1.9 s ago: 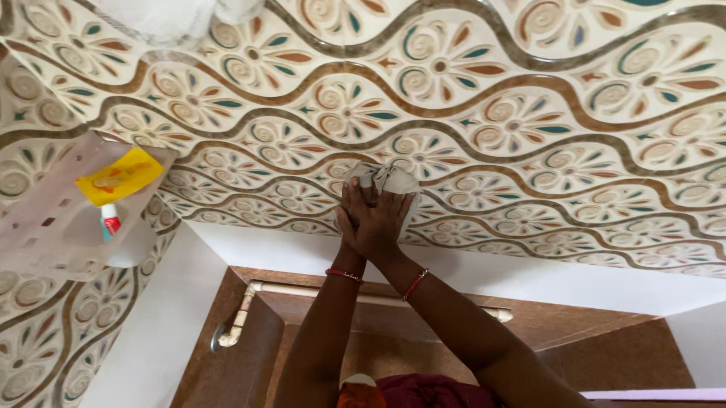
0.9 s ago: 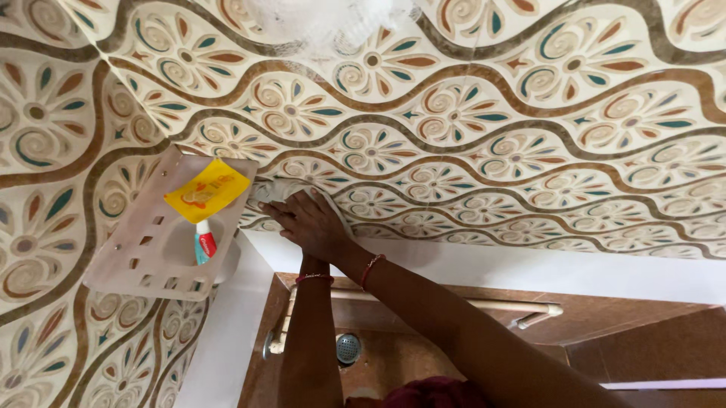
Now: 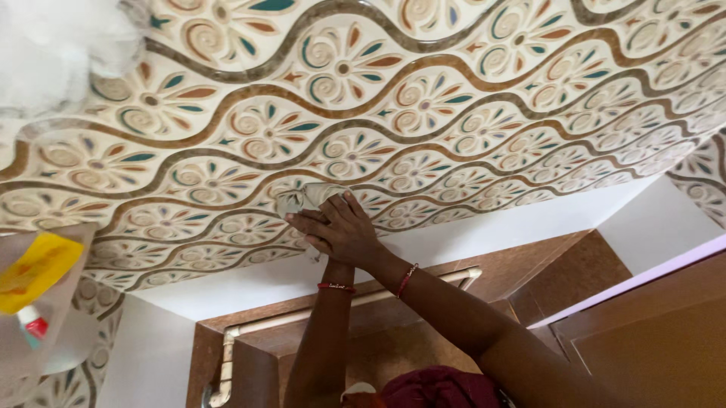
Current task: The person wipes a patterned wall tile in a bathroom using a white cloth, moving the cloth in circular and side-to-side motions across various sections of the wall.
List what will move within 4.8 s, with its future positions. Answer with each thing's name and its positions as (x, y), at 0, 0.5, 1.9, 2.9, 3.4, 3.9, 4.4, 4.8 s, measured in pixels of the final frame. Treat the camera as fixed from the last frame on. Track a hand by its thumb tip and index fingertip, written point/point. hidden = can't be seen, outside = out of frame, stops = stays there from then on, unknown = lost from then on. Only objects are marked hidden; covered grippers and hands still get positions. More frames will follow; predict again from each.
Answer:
white cloth: (309, 201) (415, 184) (409, 220) (269, 238) (176, 242) (137, 268) (156, 219) (221, 97)
right hand: (302, 237)/(289, 217) (393, 221)/(398, 193) (378, 255)/(388, 224) (253, 280)/(238, 254) (185, 283)/(147, 262) (186, 291)/(144, 287) (184, 254)/(138, 237) (223, 174)/(204, 118)

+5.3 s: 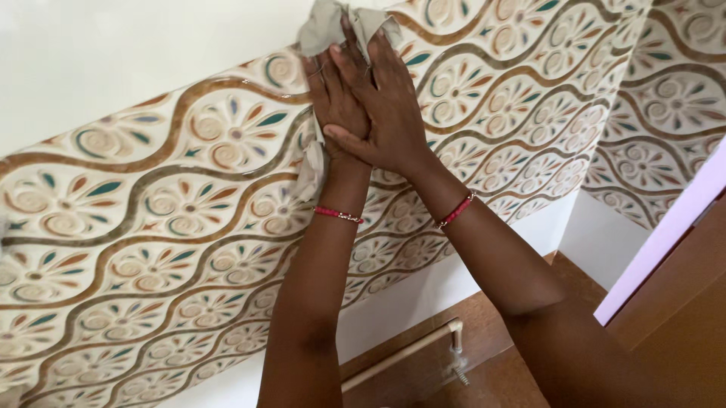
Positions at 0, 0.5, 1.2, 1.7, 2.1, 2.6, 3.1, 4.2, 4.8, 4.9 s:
white cloth: (344, 40) (436, 48) (501, 28) (386, 49) (252, 88) (165, 115) (174, 164) (394, 24) (480, 45) (483, 45)
right hand: (327, 127)/(341, 55) (440, 56)/outside (469, 64)/(520, 13) (316, 109)/(369, 49) (201, 164)/(220, 95) (149, 205)/(105, 143) (157, 238)/(122, 197) (364, 111)/(381, 39) (431, 101)/(472, 46) (429, 100)/(472, 47)

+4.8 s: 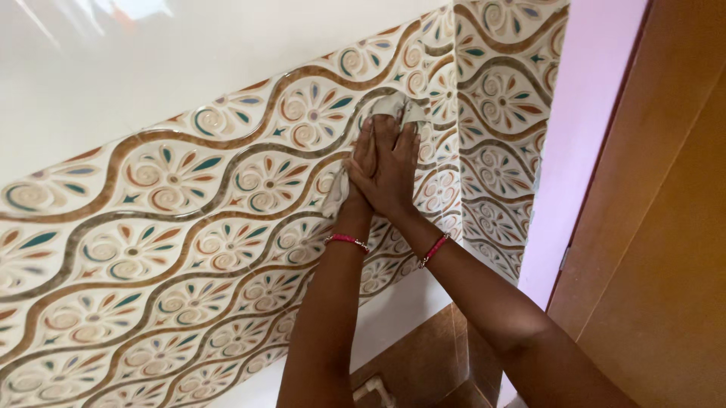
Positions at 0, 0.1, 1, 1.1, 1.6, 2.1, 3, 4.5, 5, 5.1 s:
white cloth: (388, 116) (390, 116) (177, 200) (139, 213) outside outside (154, 257) outside outside outside
left hand: (403, 150)/(394, 114) (398, 155)/(388, 119) (152, 254)/(161, 217) (116, 272)/(132, 235) (89, 307)/(27, 288) (73, 316)/(12, 303) (226, 264)/(194, 245) (271, 389)/(292, 376) outside outside
right hand: (347, 164)/(380, 116) (344, 164)/(378, 119) (115, 276)/(122, 219) (72, 297)/(78, 238) outside outside (129, 334)/(111, 289) (306, 394)/(298, 339) outside outside

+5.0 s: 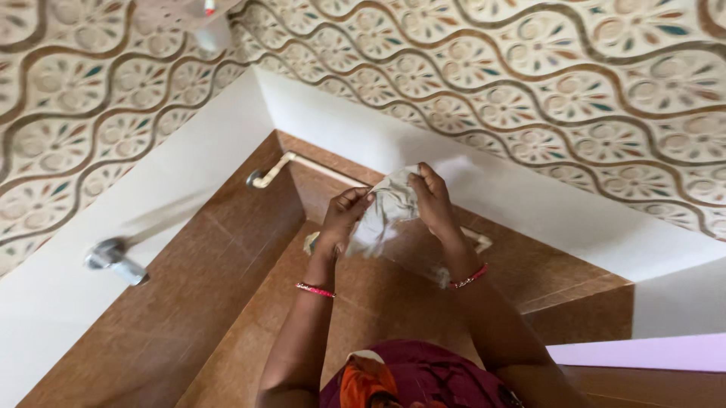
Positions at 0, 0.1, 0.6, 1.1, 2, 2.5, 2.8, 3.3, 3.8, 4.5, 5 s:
white cloth: (386, 210) (375, 207) (257, 263) (212, 277) (194, 312) (190, 291) (178, 288) (188, 287) (190, 257) (287, 214) (327, 187)
chrome tap handle: (127, 270) (127, 270) (130, 257) (132, 256) (129, 251) (135, 252) (136, 252) (151, 256) (162, 254) stops
left hand: (369, 196)/(375, 192) (336, 207)/(340, 202) (172, 252)/(159, 240) (160, 250)/(158, 231) (158, 254)/(146, 227) (161, 243)/(136, 226) (156, 241)/(148, 233) (153, 251)/(156, 249) (171, 268)/(137, 231) (263, 205)/(275, 194) (312, 195)/(313, 183)
right hand: (409, 174)/(406, 177) (385, 179)/(382, 178) (265, 226)/(266, 224) (204, 269)/(203, 265) (160, 276)/(168, 269) (172, 278)/(181, 270) (175, 273)/(176, 275) (184, 272)/(183, 267) (197, 239)/(194, 242) (300, 195)/(289, 194) (337, 180)/(322, 192)

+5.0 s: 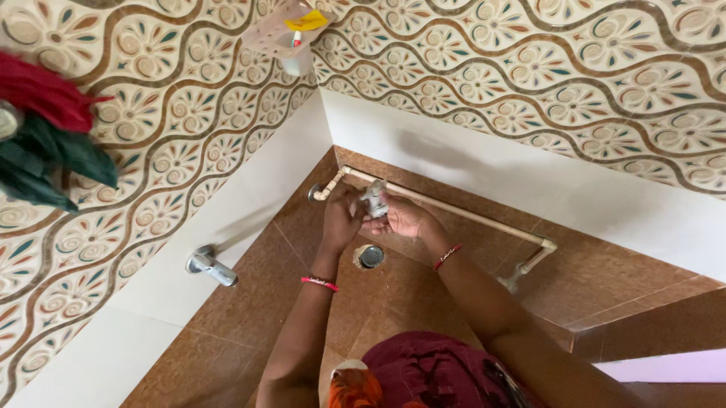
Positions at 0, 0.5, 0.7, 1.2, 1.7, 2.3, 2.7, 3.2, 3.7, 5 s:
white cloth: (375, 201) (390, 198) (383, 195) (344, 174) (326, 173) (335, 183) (377, 187) (451, 191) (514, 159) (511, 115)
left hand: (361, 209)/(363, 197) (371, 204)/(397, 179) (375, 191)/(381, 172) (340, 174)/(339, 169) (322, 184)/(323, 175) (338, 193)/(341, 182) (371, 175)/(377, 168) (442, 192)/(451, 181) (482, 134)/(487, 137) (496, 71)/(502, 72)
right hand: (386, 194)/(369, 205) (386, 214)/(383, 201) (380, 215)/(379, 196) (344, 187)/(354, 181) (328, 175)/(331, 175) (330, 194)/(332, 170) (387, 190)/(388, 188) (467, 186)/(465, 179) (557, 167)/(552, 170) (540, 135)/(554, 129)

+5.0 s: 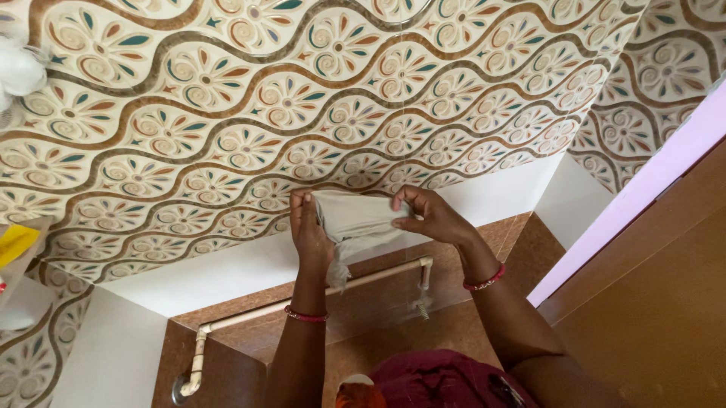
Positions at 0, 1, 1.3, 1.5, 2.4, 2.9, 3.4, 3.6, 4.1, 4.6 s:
white cloth: (354, 224) (394, 204) (381, 160) (356, 152) outside (288, 19) (309, 96) (314, 108) (284, 5) outside
left hand: (307, 197)/(313, 195) (326, 174)/(330, 182) (300, 136)/(304, 143) (288, 134)/(293, 134) outside (303, 23)/outside (328, 98)/(308, 65) (334, 115)/(321, 80) (302, 32)/outside (229, 1)/outside
right hand: (392, 224)/(398, 211) (438, 189)/(436, 178) (440, 141)/(441, 126) (432, 111)/(440, 105) outside (298, 39)/outside (312, 124)/(338, 75) (315, 137)/(344, 90) (260, 19)/outside (147, 19)/outside

